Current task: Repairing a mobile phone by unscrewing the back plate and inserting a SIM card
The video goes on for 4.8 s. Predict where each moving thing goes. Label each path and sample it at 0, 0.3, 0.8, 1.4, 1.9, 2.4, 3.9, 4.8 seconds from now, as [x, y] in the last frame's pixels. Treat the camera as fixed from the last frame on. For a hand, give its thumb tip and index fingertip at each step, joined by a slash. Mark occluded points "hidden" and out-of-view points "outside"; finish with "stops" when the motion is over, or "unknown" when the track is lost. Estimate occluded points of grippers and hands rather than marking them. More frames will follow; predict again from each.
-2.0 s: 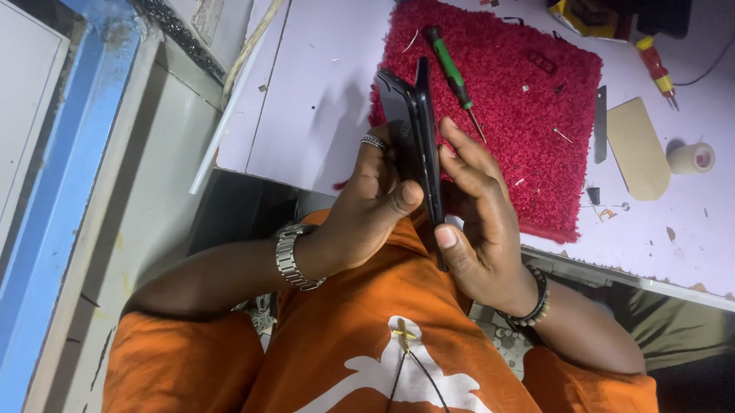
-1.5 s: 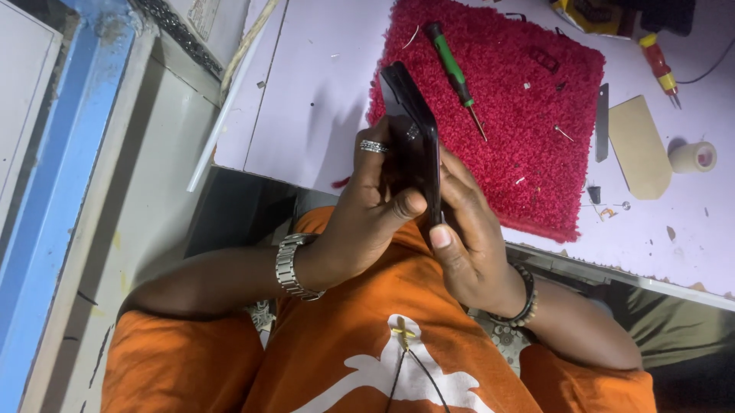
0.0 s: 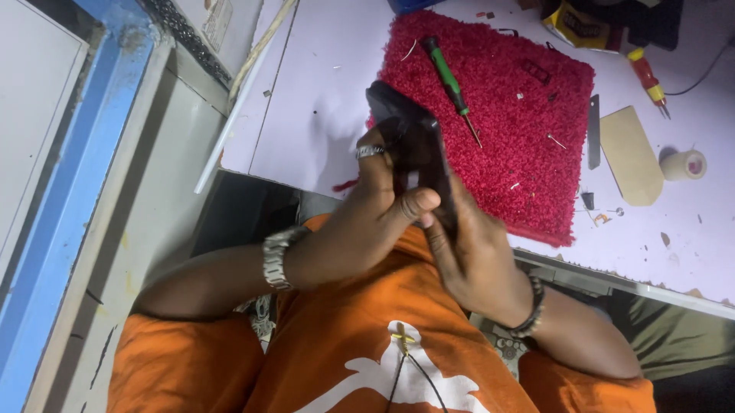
black Infinix smartphone: [413, 149] [430, 166] [448, 166] [453, 160] [457, 161] [476, 168] [534, 206] [510, 177]
left hand: [426, 184]/[409, 131] [422, 152]/[439, 100] [425, 157]/[434, 146] [417, 152]/[431, 140] [450, 179]/[459, 136] [429, 146]/[450, 149] [488, 190]/[535, 186] [501, 165]/[502, 153]
right hand: [427, 220]/[441, 160] [456, 214]/[449, 160] [479, 198]/[461, 157] [467, 174]/[472, 162] [465, 175]/[476, 167] [505, 187]/[500, 167] [522, 228]/[559, 188] [521, 184]/[507, 154]

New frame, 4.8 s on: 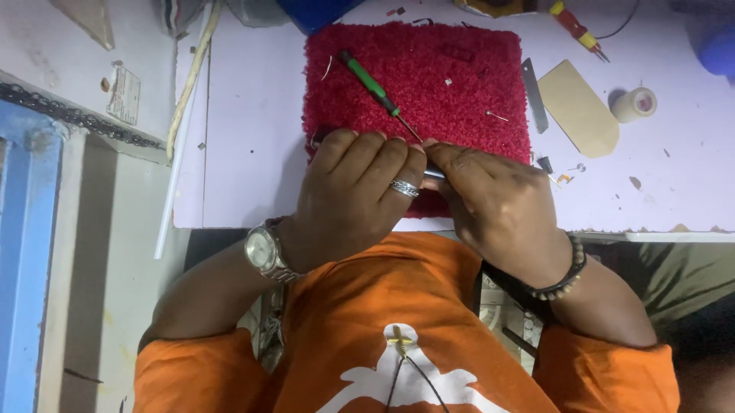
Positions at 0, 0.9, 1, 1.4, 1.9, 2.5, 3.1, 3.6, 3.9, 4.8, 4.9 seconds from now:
black Infinix smartphone: [432, 174] [419, 149] [426, 153] [444, 151] [424, 145] [432, 149] [446, 155] stops
left hand: [414, 168]/[416, 154] [359, 136]/[372, 132] [366, 155]/[378, 146] [411, 186]/[405, 163] [423, 159]/[430, 137] [422, 176]/[420, 134] [419, 183]/[400, 134] [419, 186]/[401, 138] stops
right hand: [450, 177]/[426, 152] [479, 154]/[459, 144] [471, 155]/[479, 138] [575, 151]/[480, 102] [463, 169]/[436, 108] [460, 178]/[417, 134] [466, 190]/[431, 146] [465, 192]/[435, 140] [471, 193]/[443, 138] [476, 197]/[444, 140] [476, 197]/[442, 140]

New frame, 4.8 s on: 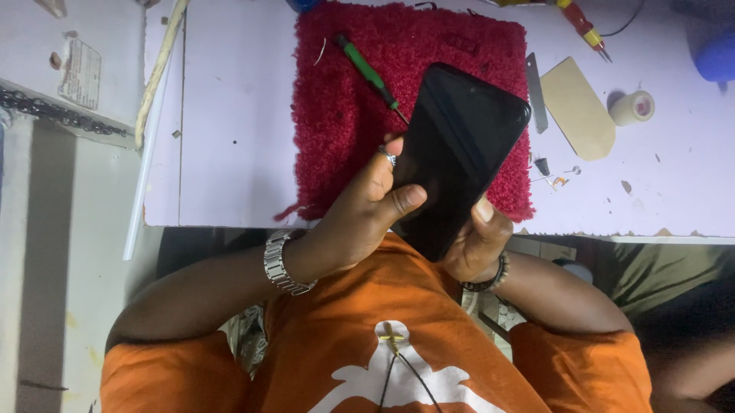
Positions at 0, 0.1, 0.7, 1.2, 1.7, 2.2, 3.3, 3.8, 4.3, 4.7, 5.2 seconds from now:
black Infinix smartphone: [456, 158] [456, 158] [458, 160] [458, 159] [421, 171] [380, 173] [370, 165] [417, 175] [412, 176] stops
left hand: [423, 190]/[404, 136] [425, 189]/[406, 135] [425, 190]/[405, 135] [428, 187]/[407, 130] [392, 194]/[396, 153] [344, 179]/[349, 156] [315, 166]/[301, 107] [381, 239]/[384, 167] stops
right hand: [482, 205]/[452, 142] [483, 205]/[450, 142] [480, 203]/[448, 139] [479, 203]/[448, 138] [455, 184]/[487, 84] [425, 198]/[424, 159] [401, 226]/[417, 113] [473, 168]/[452, 124] [447, 14]/outside [398, 3]/outside outside

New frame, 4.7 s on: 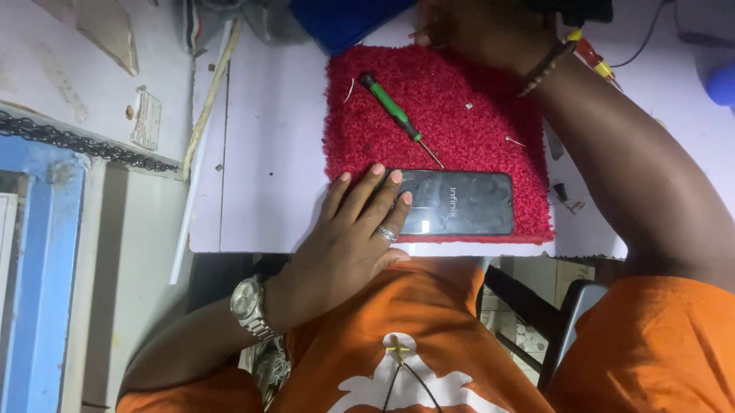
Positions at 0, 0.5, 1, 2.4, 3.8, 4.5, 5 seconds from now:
black Infinix smartphone: [436, 203] [434, 203] [434, 201] [442, 231] [457, 244] stops
black SIM tray: hidden hidden hidden hidden [464, 175] [454, 188] [458, 192]
white SIM card: hidden hidden hidden hidden [458, 146] [485, 196] [477, 200]
left hand: [408, 259]/[408, 199] [408, 259]/[407, 197] [403, 254]/[408, 195] [405, 272]/[398, 205] [451, 181]/[441, 153] [426, 204]/[432, 183] [427, 208]/[434, 192]
right hand: [417, 41]/[424, 37] [429, 18]/[433, 22] [414, 38]/[421, 35] [438, 58]/[432, 68] [489, 174]/[468, 126] [490, 200]/[485, 176] [480, 201]/[483, 186]

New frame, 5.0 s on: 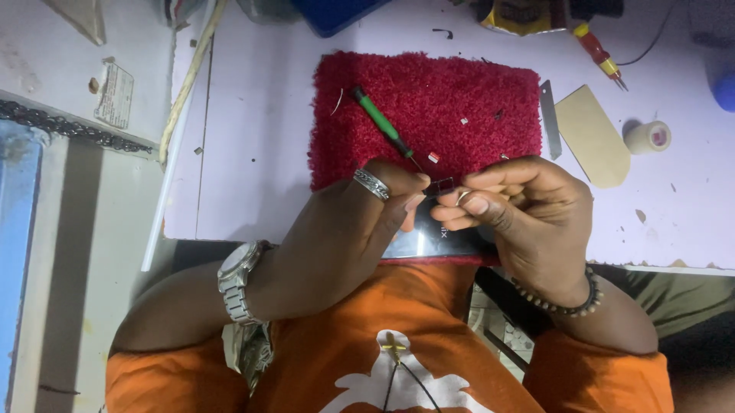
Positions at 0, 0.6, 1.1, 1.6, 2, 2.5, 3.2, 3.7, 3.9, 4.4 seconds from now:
black SIM tray: [439, 187] [441, 194] [441, 192] [448, 197] [450, 197] [449, 196] [451, 199] [451, 199] [451, 199] [443, 186]
white SIM card: [463, 197] [463, 202] [468, 187] [472, 192] [473, 194] [473, 193] [474, 196] [473, 197] [473, 197] [491, 176]
left hand: [407, 203]/[417, 186] [408, 211]/[415, 192] [421, 224]/[425, 191] [430, 234]/[429, 193] [425, 233]/[429, 191] [415, 230]/[432, 188] [424, 233]/[431, 194] [427, 234]/[428, 194] [429, 236]/[430, 194] [417, 217]/[422, 190]
right hand: [465, 198]/[470, 183] [464, 205]/[469, 188] [469, 194]/[478, 176] [474, 199]/[482, 182] [474, 200]/[482, 183] [474, 200]/[484, 184] [475, 202]/[482, 185] [474, 204]/[481, 185] [475, 203]/[481, 186] [493, 182]/[499, 160]

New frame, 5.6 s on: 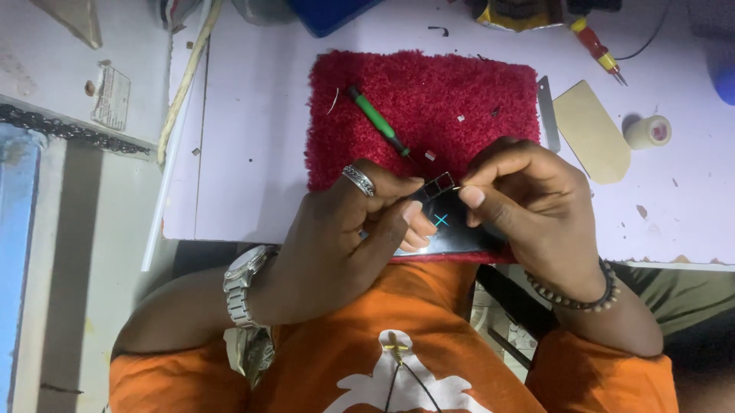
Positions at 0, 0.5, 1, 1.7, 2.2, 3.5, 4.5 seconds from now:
black SIM tray: [434, 187] [438, 190] [442, 189] [438, 200] [444, 204] [446, 210] [432, 195]
white SIM card: [457, 188] [462, 182] [469, 179] [451, 187] [456, 194] [463, 200] [447, 185]
left hand: [410, 213]/[412, 192] [413, 212]/[417, 189] [417, 212]/[421, 191] [415, 218]/[421, 199] [422, 223]/[424, 203] [421, 223]/[424, 207] [415, 209]/[414, 201]
right hand: [464, 192]/[471, 186] [468, 184]/[468, 183] [473, 181]/[472, 189] [459, 186]/[463, 183] [464, 192]/[461, 198] [471, 199]/[471, 201] [453, 189]/[462, 165]

